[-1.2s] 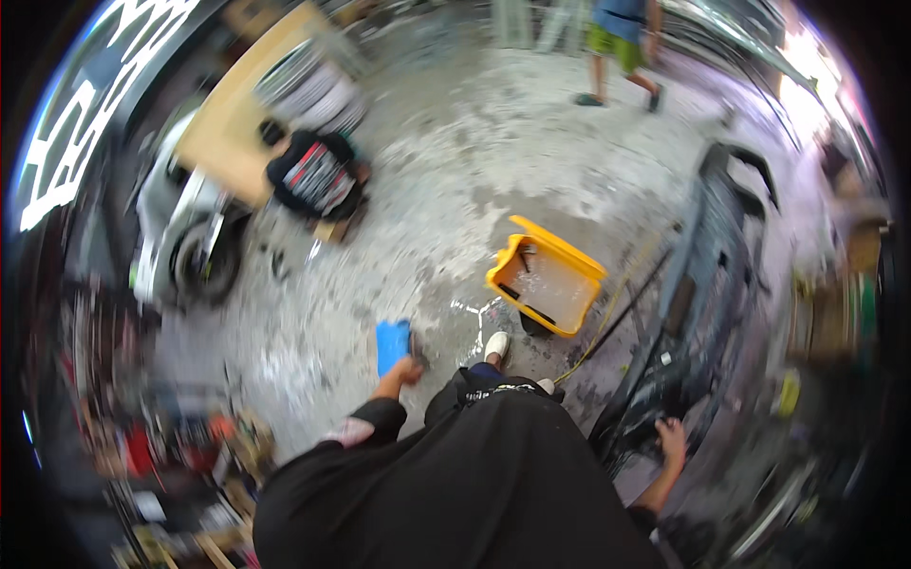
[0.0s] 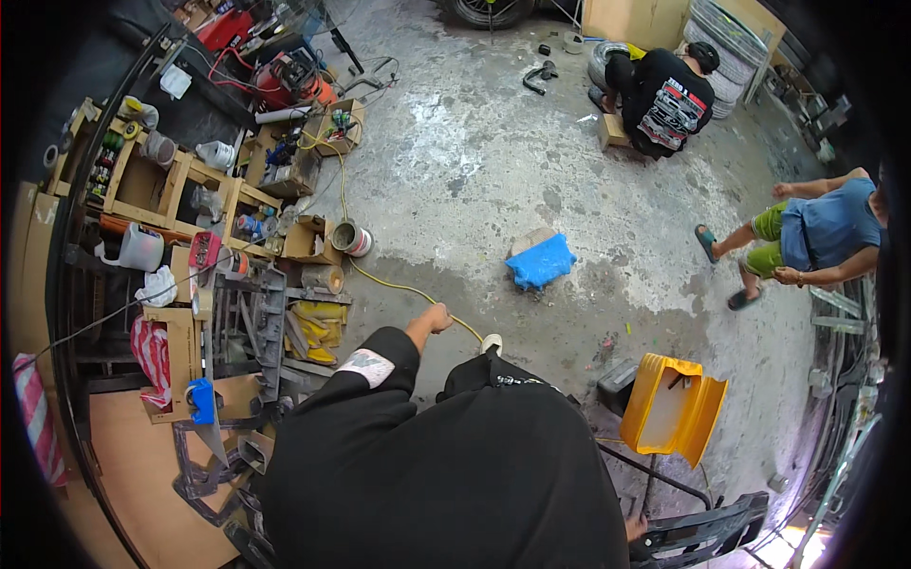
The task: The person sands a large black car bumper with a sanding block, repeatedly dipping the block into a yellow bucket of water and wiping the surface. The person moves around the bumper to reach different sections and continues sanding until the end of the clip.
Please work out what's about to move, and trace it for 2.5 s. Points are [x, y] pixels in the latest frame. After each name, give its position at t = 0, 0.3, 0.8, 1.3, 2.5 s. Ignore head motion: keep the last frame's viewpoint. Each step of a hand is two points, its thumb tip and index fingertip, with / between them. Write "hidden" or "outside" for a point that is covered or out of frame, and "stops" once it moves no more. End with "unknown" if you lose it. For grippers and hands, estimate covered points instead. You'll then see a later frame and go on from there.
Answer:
left hand: [451, 319]/[445, 327] [419, 319]/[417, 325] [449, 361]/[453, 363] [468, 396]/[471, 396] [470, 338]/[477, 336]
right hand: [635, 513]/[639, 517] [612, 434]/[613, 435] [649, 272]/[647, 277] [626, 260]/[625, 262] [646, 271]/[646, 275]

